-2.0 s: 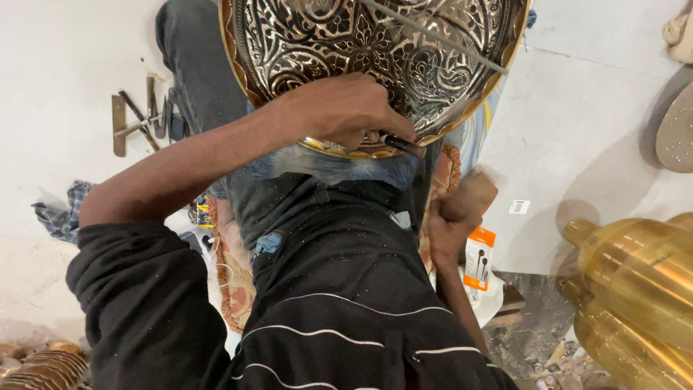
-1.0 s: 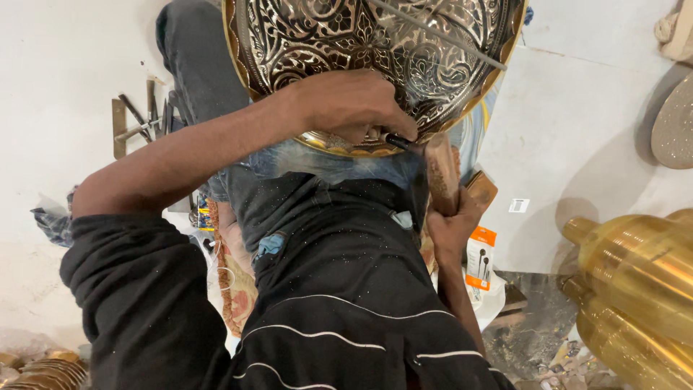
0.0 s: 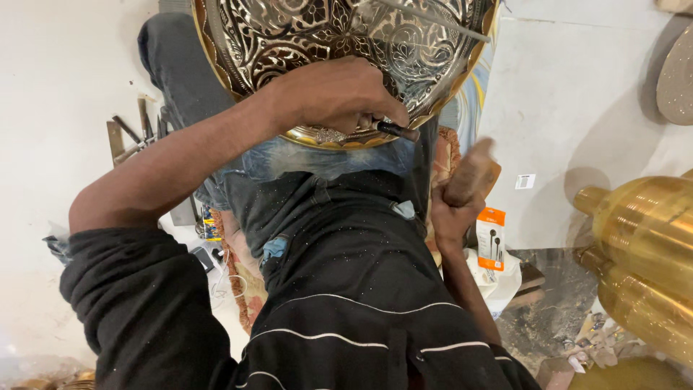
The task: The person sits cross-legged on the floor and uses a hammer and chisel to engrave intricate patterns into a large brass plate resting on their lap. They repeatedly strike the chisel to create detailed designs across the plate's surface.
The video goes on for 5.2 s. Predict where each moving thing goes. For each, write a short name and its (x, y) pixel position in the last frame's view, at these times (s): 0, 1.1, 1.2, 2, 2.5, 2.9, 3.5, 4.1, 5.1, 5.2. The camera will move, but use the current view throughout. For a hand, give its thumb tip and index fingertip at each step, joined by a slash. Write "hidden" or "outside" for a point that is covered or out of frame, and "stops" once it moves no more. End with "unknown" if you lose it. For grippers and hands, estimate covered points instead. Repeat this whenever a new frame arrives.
wooden mallet stick: (468, 175) (461, 179) (483, 190) (448, 166) (481, 184) (458, 169) (440, 155) (487, 174) (498, 177) (436, 139)
right hand: (440, 186)/(447, 184) (437, 181)/(447, 174) (435, 183)/(445, 175) (439, 179)/(454, 174) (442, 177)/(452, 177) (436, 173)/(448, 172) (438, 176)/(451, 169) (439, 169)/(450, 171) (431, 156)/(443, 159) (429, 158)/(441, 157)

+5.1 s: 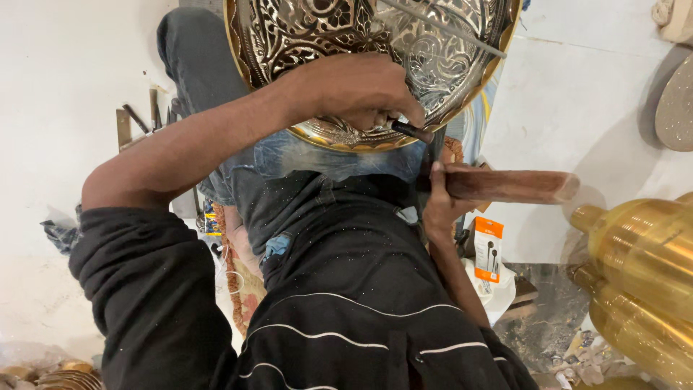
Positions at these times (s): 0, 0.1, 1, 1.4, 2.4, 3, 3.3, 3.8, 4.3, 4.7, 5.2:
engraved brass plate: (371, 35) (371, 34) (373, 20) (374, 16) (386, 12) (379, 32) (374, 25) (378, 12) (367, 35) (364, 43) (360, 44)
dark metal chisel: (398, 126) (397, 126) (420, 91) (363, 53) (417, 62) outside outside (459, 81) (453, 106) stops
wooden mallet stick: (502, 186) (444, 146) (489, 157) (504, 114) (570, 67) (574, 20) (550, 5) (545, 209) (494, 139) (539, 140) (604, 168)
thin metal rod: (442, 26) (442, 26) (442, 26) (442, 26) (442, 26) outside outside stops
left hand: (373, 115)/(421, 127) (377, 115)/(424, 124) (400, 96)/(443, 75) (366, 68)/(376, 34) (409, 92)/(418, 51) outside (201, 2)/outside (434, 95)/(482, 69) (420, 105)/(473, 99) (416, 106)/(480, 102) (411, 108)/(470, 95)
right hand: (439, 163)/(450, 166) (436, 164)/(448, 164) (427, 168)/(434, 168) (438, 141)/(445, 131) (482, 107)/(491, 79) (505, 77)/(515, 24) (500, 69)/(502, 43) (444, 168)/(463, 163) (461, 175)/(475, 172) (493, 177)/(505, 173) (518, 169)/(528, 176)

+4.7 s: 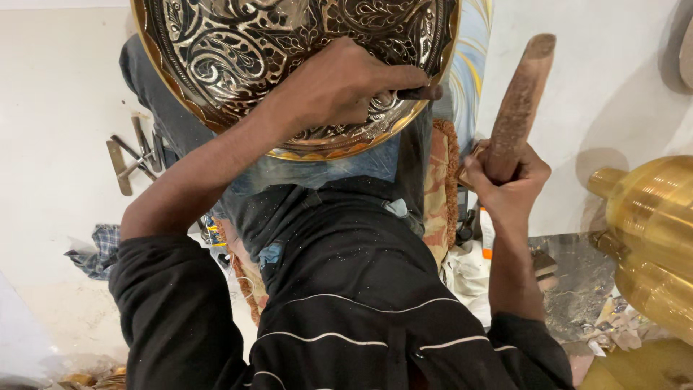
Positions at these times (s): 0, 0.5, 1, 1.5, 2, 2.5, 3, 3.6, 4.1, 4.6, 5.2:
engraved brass plate: (295, 41) (293, 42) (290, 41) (292, 40) (293, 35) (298, 35) (300, 32) (306, 32) (306, 30) (303, 31) (300, 25)
wooden mallet stick: (518, 110) (594, 134) (525, 119) (550, 121) (545, 124) (560, 117) (564, 112) (560, 111) (572, 113) (579, 113) (509, 105)
left hand: (369, 97)/(432, 84) (366, 100)/(423, 77) (364, 97)/(419, 77) (375, 95)/(427, 80) (366, 96)/(422, 78) (372, 93)/(436, 80) (376, 96)/(441, 81) (376, 89)/(441, 74) (376, 91)/(439, 73) (374, 93)/(437, 73) (371, 89)/(426, 71)
right hand: (472, 158)/(485, 152) (499, 146)/(511, 152) (494, 148)/(502, 150) (490, 142)/(500, 148) (500, 147)/(512, 146) (509, 137)/(521, 142) (510, 132)/(522, 137) (511, 139)/(523, 139) (504, 133)/(517, 136) (500, 135)/(514, 145) (505, 127)/(516, 132)

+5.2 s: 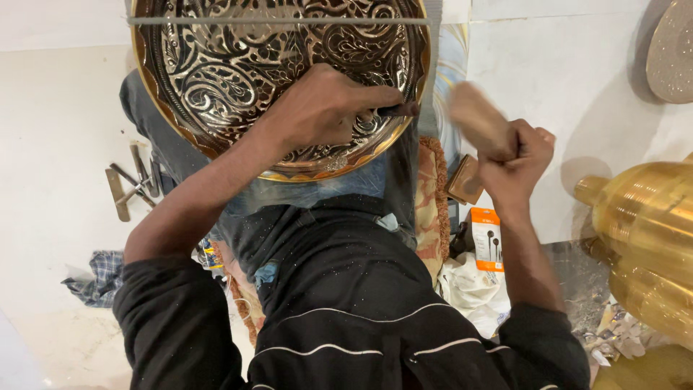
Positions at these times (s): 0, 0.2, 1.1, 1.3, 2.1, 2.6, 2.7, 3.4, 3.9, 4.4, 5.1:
dark metal chisel: (390, 110) (388, 110) (391, 107) (393, 106) (390, 104) (349, 50) (352, 69) (389, 115) (388, 111) stops
wooden mallet stick: (483, 122) (469, 116) (587, 134) (549, 120) (467, 111) (476, 162) (457, 156) (432, 85) (401, 96) (443, 74) (414, 81)
left hand: (351, 114)/(400, 96) (351, 113)/(400, 97) (354, 115)/(411, 98) (358, 111)/(414, 90) (357, 108)/(410, 87) (353, 71)/(356, 33) (358, 91)/(361, 50) (354, 122)/(389, 100) (352, 123)/(393, 91) (350, 116)/(397, 90) (355, 114)/(397, 91)
right hand: (481, 143)/(492, 147) (489, 150)/(497, 157) (490, 153)/(504, 150) (490, 147)/(502, 150) (487, 146)/(503, 146) (405, 173)/(421, 168) (390, 179)/(402, 171) (422, 162)/(445, 146) (463, 149)/(480, 135) (455, 146)/(466, 127) (463, 148)/(474, 130)

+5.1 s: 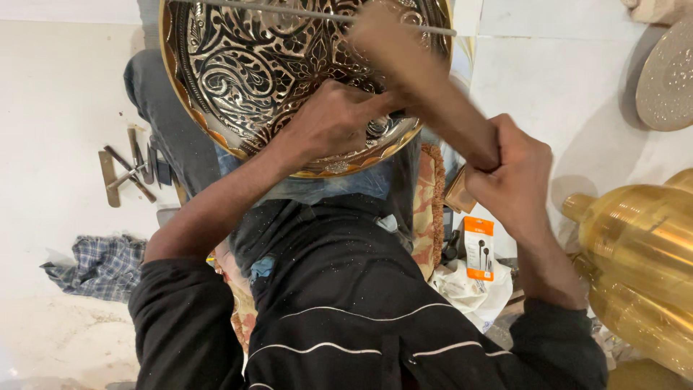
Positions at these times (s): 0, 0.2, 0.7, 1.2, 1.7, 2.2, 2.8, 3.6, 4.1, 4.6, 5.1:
wooden mallet stick: (428, 89) (435, 89) (450, 83) (523, 75) (429, 86) (486, 77) (501, 74) (462, 76) (434, 82) (429, 80) (441, 86)
left hand: (368, 116)/(413, 96) (367, 115)/(412, 97) (367, 117)/(413, 97) (370, 115)/(411, 97) (367, 115)/(414, 89) (369, 108)/(413, 95) (369, 111)/(413, 91) (371, 111)/(419, 95) (368, 110)/(414, 93) (371, 111)/(415, 93) (374, 93)/(416, 87)
right hand: (470, 157)/(483, 141) (470, 156)/(487, 143) (472, 149)/(488, 139) (478, 146)/(493, 139) (472, 146)/(486, 140) (470, 143)/(484, 133) (472, 142)/(485, 133) (471, 146)/(483, 136) (471, 142)/(483, 135) (472, 142)/(486, 136) (462, 154)/(474, 148)

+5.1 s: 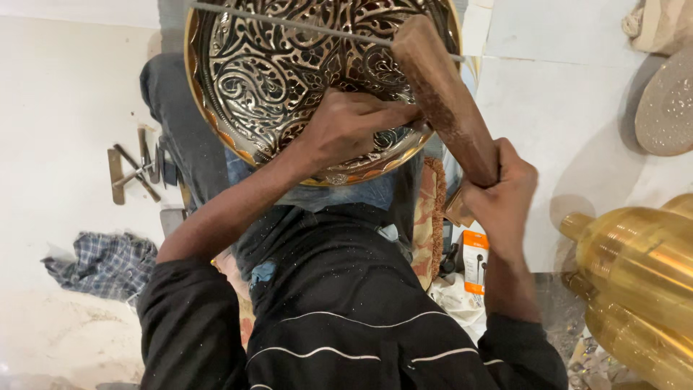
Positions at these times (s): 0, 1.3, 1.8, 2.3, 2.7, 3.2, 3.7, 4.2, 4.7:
dark metal chisel: (414, 125) (113, 121) (144, 133) (121, 136) (183, 132) (346, 96) (403, 136) (299, 139) (154, 63)
wooden mallet stick: (447, 103) (433, 175) (458, 174) (537, 69) (505, 64) (507, 61) (517, 79) (513, 94) (462, 110)
left hand: (384, 107)/(425, 103) (127, 130)/(105, 107) (158, 138)/(127, 123) (151, 137)/(103, 125) (211, 134)/(163, 112) (356, 125)/(349, 76) (378, 144)/(420, 121) (306, 146)/(310, 133) (191, 58)/(183, 37)
right hand: (465, 168)/(477, 163) (355, 190)/(361, 188) (376, 193)/(384, 183) (466, 103)/(477, 94) (445, 94)/(459, 90) (441, 103)/(453, 93) (426, 132)/(442, 125) (437, 147)/(458, 121) (394, 169)/(406, 158)

